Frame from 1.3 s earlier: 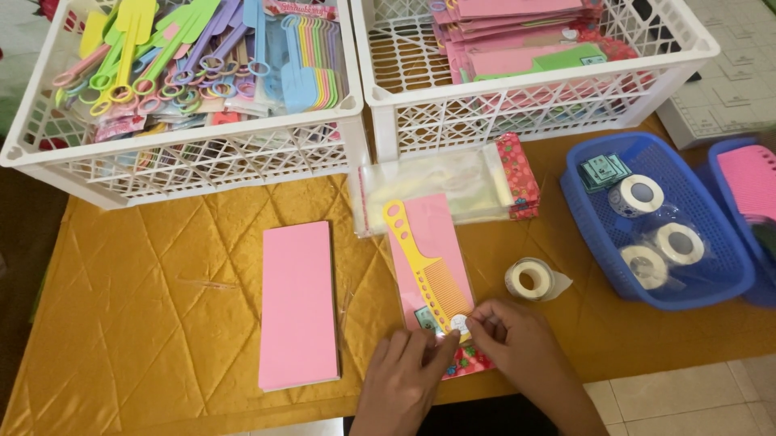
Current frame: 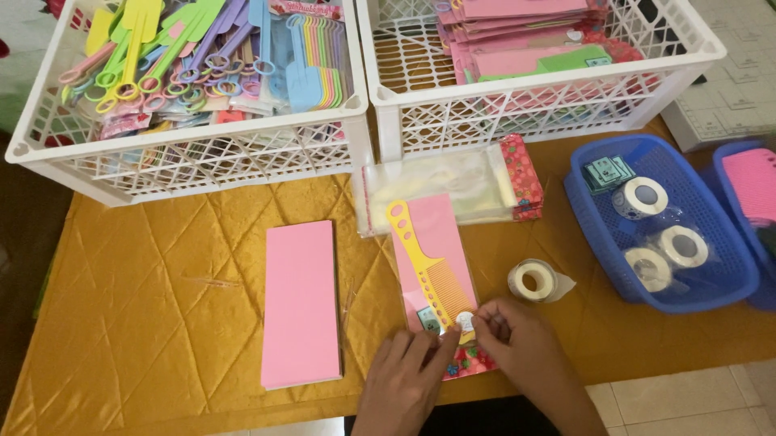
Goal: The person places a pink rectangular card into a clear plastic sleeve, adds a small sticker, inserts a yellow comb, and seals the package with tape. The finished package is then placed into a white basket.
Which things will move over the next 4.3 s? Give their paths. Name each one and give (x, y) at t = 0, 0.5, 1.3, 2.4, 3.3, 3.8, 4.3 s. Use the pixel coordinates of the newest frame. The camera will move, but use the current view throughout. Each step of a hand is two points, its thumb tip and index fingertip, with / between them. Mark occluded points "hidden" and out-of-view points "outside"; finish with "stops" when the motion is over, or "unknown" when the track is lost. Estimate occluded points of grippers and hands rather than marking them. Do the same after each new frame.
yellow comb in clear sleeve with pink card: (436, 282) (434, 281) (437, 283) (438, 283) (435, 300) (442, 314) (434, 325)
left hand: (437, 352)/(455, 326) (442, 351)/(455, 324) (442, 351)/(456, 322) (439, 353)/(458, 322) (450, 355)/(382, 290) (442, 347)/(439, 313) (414, 325)/(429, 318)
right hand: (475, 325)/(477, 330) (469, 321)/(477, 328) (485, 351)/(468, 315) (490, 353)/(475, 317) (481, 366)/(480, 325) (491, 367)/(488, 320) (503, 353)/(506, 346)

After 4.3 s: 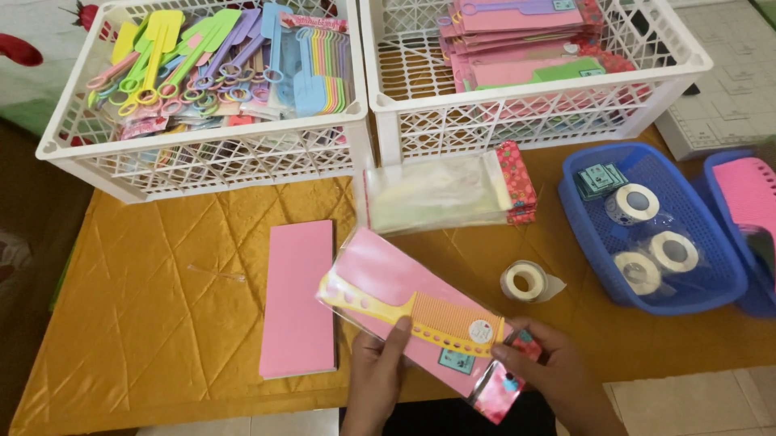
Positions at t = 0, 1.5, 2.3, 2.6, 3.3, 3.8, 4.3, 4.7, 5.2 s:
yellow comb in clear sleeve with pink card: (427, 322) (451, 311) (463, 309) (478, 305) (498, 278) (513, 245) (534, 199) (561, 154) (581, 58)
left hand: (406, 320)/(421, 314) (347, 336)/(358, 314) (363, 337)/(374, 303) (379, 337)/(383, 306) (397, 305)/(387, 272) (410, 272)/(403, 245) (430, 226)/(420, 208) (454, 181)/(442, 156) (479, 86)/(464, 68)
right hand: (494, 351)/(498, 345) (534, 320)/(518, 312) (553, 320)/(530, 302) (572, 316)/(546, 304) (607, 291)/(585, 269) (625, 254)/(590, 244) (647, 205)/(610, 205) (683, 153)/(646, 168) (708, 58)/(681, 59)

